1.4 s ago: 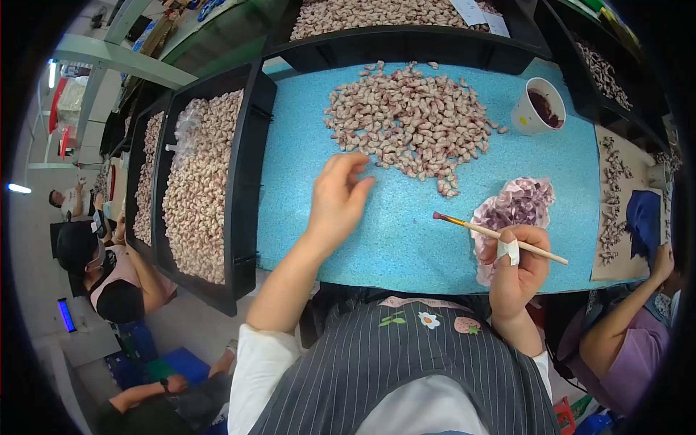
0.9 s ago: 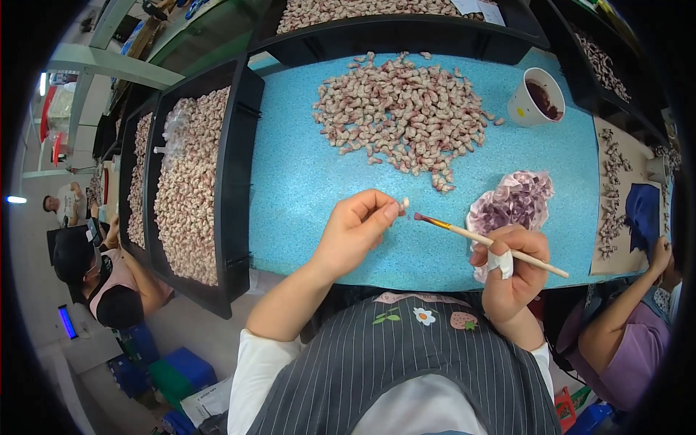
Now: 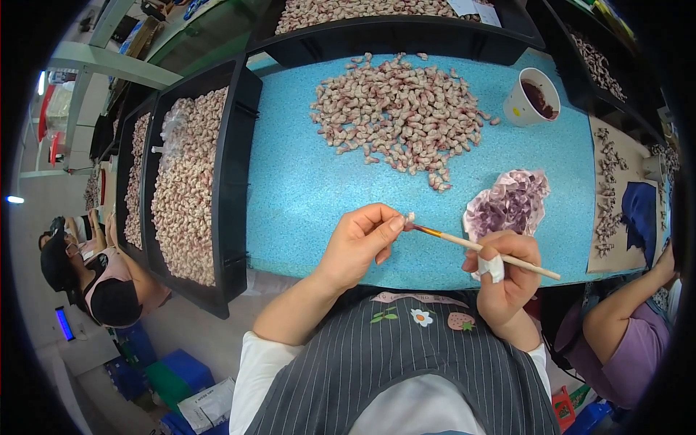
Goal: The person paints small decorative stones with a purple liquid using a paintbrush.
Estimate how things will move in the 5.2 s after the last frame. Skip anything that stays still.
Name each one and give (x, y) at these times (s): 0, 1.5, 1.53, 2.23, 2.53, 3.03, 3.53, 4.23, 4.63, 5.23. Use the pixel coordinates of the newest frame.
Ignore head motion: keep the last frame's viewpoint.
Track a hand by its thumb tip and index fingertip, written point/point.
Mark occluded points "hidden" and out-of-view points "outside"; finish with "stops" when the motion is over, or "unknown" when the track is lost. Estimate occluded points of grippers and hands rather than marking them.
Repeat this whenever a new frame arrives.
wooden paintbrush: (486, 251) (482, 222) (484, 223) (482, 227) (490, 226) (499, 235) (481, 240) (475, 242) (476, 236) (471, 236)
small cream and purple stone: (410, 220) (384, 217) (382, 216) (363, 214) hidden hidden hidden hidden hidden hidden
small cream and purple stone: hidden hidden hidden hidden hidden (375, 173) (399, 225) (400, 216) (390, 215) (387, 217)
left hand: (399, 219)/(407, 226) (377, 220)/(387, 224) (374, 219)/(384, 223) (345, 218)/(357, 218) (284, 179)/(290, 167) (372, 177)/(373, 168) (386, 232)/(389, 225) (383, 226)/(385, 220) (376, 220)/(380, 213) (374, 225)/(378, 219)
right hand: (481, 256)/(490, 246) (474, 228)/(480, 219) (478, 228)/(484, 220) (482, 232)/(489, 222) (494, 230)/(499, 223) (503, 238)/(511, 231) (482, 245)/(489, 234) (474, 249)/(484, 236) (479, 244)/(486, 228) (466, 254)/(471, 235)

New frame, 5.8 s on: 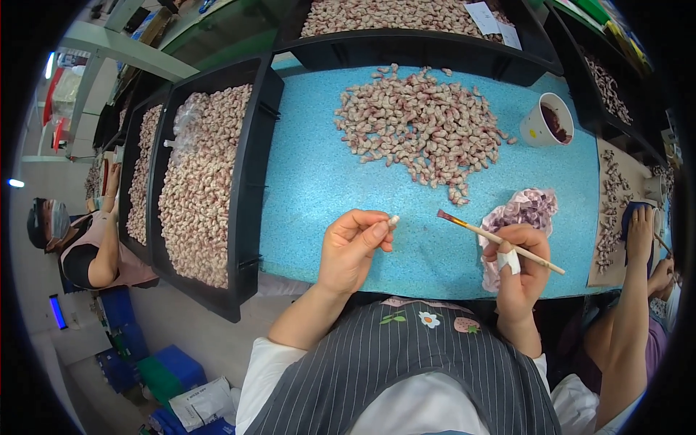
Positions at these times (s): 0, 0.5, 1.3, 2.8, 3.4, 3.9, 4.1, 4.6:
wooden paintbrush: (501, 241) (508, 239) (493, 258) (487, 258) (508, 249) (562, 229) (614, 191) (591, 139)
small cream and purple stone: hidden hidden (422, 230) (418, 229) (311, 178) hidden hidden hidden
left hand: (376, 227)/(380, 218) (384, 178)/(377, 166) (408, 238)/(410, 231) (408, 237)/(410, 230) (314, 198)/(310, 185) (369, 167)/(361, 154) (370, 167)/(363, 161) (349, 208)/(348, 206)
right hand: (500, 250)/(506, 239) (512, 250)/(516, 237) (492, 263)/(497, 252) (484, 264)/(487, 256) (507, 256)/(512, 245) (562, 237)/(569, 228) (614, 200)/(619, 192) (589, 145)/(589, 135)

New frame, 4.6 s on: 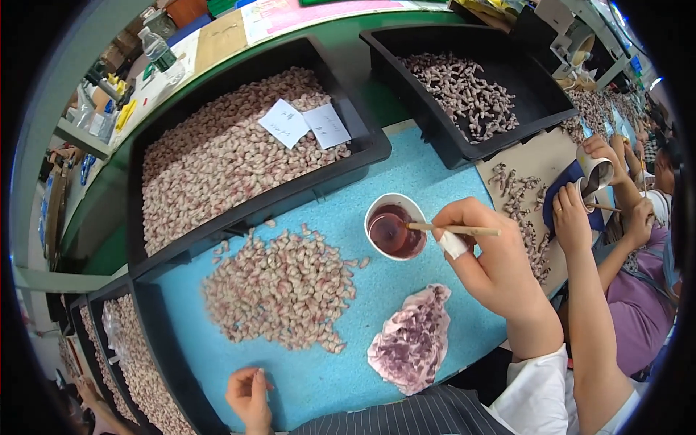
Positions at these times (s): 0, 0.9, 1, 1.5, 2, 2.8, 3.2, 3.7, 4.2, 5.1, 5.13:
wooden paintbrush: (448, 228) (422, 236) (426, 224) (422, 233) (426, 227) (455, 228) (442, 228) (425, 227) (433, 239) (450, 217) (447, 219)
small cream and purple stone: (262, 371) (265, 378) (265, 377) (266, 375) (261, 368) (265, 366) (314, 369) hidden hidden hidden hidden
left hand: (259, 376)/(257, 374) (262, 381)/(258, 378) (262, 381)/(258, 376) (263, 380)/(260, 375) (258, 375)/(257, 372) (261, 373)/(261, 371) (306, 373)/(305, 369) (391, 273)/(393, 264) (388, 268)/(394, 256) stops
right hand: (447, 237)/(442, 227) (424, 243)/(423, 231) (422, 237)/(422, 227) (423, 238)/(422, 228) (422, 232)/(429, 224) (447, 235)/(451, 227) (434, 232)/(442, 231) (421, 230)/(427, 227) (432, 248)/(430, 237) (452, 214)/(448, 213) (446, 218)/(444, 218)

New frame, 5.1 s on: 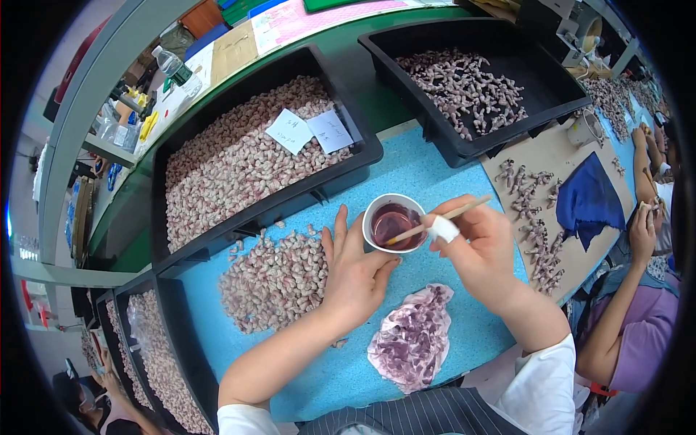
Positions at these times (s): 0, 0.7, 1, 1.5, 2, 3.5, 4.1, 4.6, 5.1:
wooden paintbrush: (437, 221) (472, 207) (521, 264) (473, 343) (494, 311) (493, 323) (468, 375) (490, 344) (467, 375)
small cream and purple stone: hidden hidden (362, 301) (310, 401) (321, 397) (324, 399) (340, 400) (352, 403) (352, 397)
left hand: (391, 266)/(397, 257) (393, 266)/(397, 258) (348, 311)/(350, 306) (305, 406)/(305, 400) (311, 398)/(315, 397) (315, 399)/(318, 397) (332, 402)/(334, 399) (344, 403)/(346, 401) (345, 399)/(347, 395)
right hand: (434, 220)/(434, 220) (474, 200)/(473, 208) (556, 269)/(542, 258) (473, 350)/(475, 344) (504, 315)/(502, 312) (487, 324)/(489, 322) (470, 386)/(467, 377) (495, 346)/(495, 344) (466, 379)/(466, 374)

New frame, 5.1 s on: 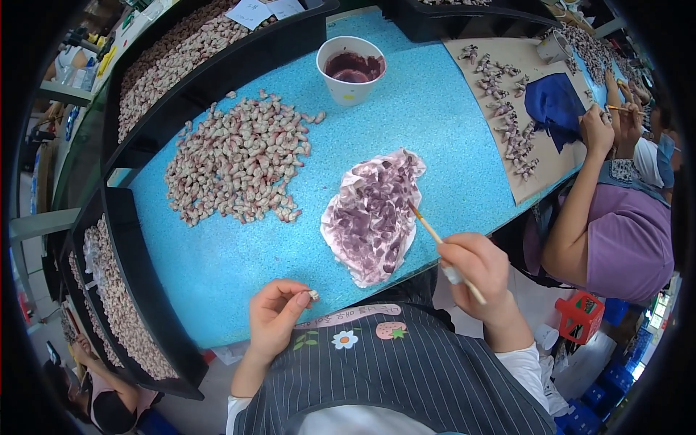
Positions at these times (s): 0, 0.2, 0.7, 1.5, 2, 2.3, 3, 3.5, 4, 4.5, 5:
wooden paintbrush: (447, 251) (440, 252) (476, 233) (412, 195) (402, 227) (422, 201) (425, 178) (376, 278) (353, 267) (333, 276) (333, 279)
purple-stained tissue: (372, 215) (372, 216) (368, 221) (371, 219) (366, 219) (349, 202) (351, 201) (357, 196) stops
small cream and purple stone: (313, 295) (314, 294) (324, 291) (303, 293) (282, 290) (274, 292) (275, 296) (267, 289) (262, 288) (274, 284) (275, 283)
left hand: (305, 297)/(306, 292) (306, 298)/(307, 292) (316, 293)/(322, 287) (296, 299)/(299, 292) (275, 298)/(276, 287) (267, 298)/(269, 290) (268, 306)/(267, 298) (259, 299)/(259, 287) (261, 300)/(255, 296) (269, 297)/(264, 291) (271, 296)/(266, 289)
right hand: (446, 260)/(446, 247) (441, 260)/(442, 248) (482, 238)/(483, 228) (411, 198)/(412, 191) (415, 238)/(395, 222) (420, 207)/(420, 199) (421, 175)/(422, 169) (385, 290)/(386, 271) (372, 261)/(369, 252) (341, 273)/(342, 263) (338, 285)/(337, 271)

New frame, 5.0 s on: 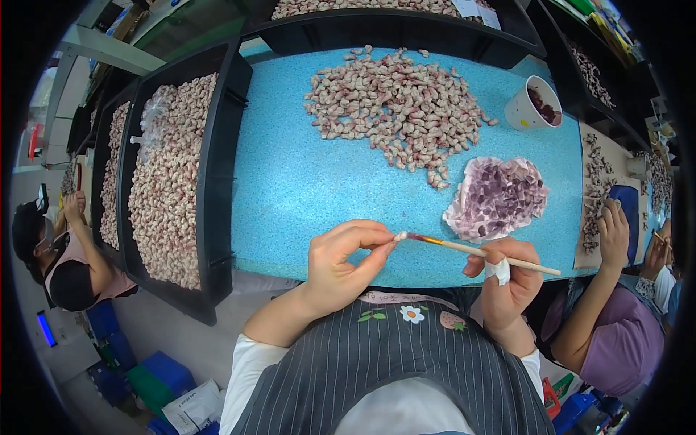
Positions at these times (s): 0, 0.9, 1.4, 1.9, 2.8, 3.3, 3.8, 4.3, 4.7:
wooden paintbrush: (483, 253) (484, 272) (514, 231) (493, 234) (494, 251) (494, 266) (492, 271) (485, 268) (514, 257)
small cream and purple stone: (400, 236) (384, 242) (379, 241) (383, 241) (387, 237) (407, 242) (406, 240) (405, 240) (394, 234)
left hand: (385, 247)/(389, 238) (372, 252)/(372, 246) (368, 252)/(368, 244) (370, 250)/(371, 243) (374, 247)/(376, 240) (394, 252)/(396, 244) (392, 251)/(396, 242) (392, 251)/(395, 246) (383, 245)/(384, 236)
right hand: (487, 260)/(489, 248) (475, 281)/(484, 271) (511, 234)/(512, 227) (488, 237)/(492, 229) (488, 254)/(495, 245) (505, 272)/(504, 259) (490, 277)/(497, 265) (484, 273)/(488, 263) (523, 264)/(519, 254)

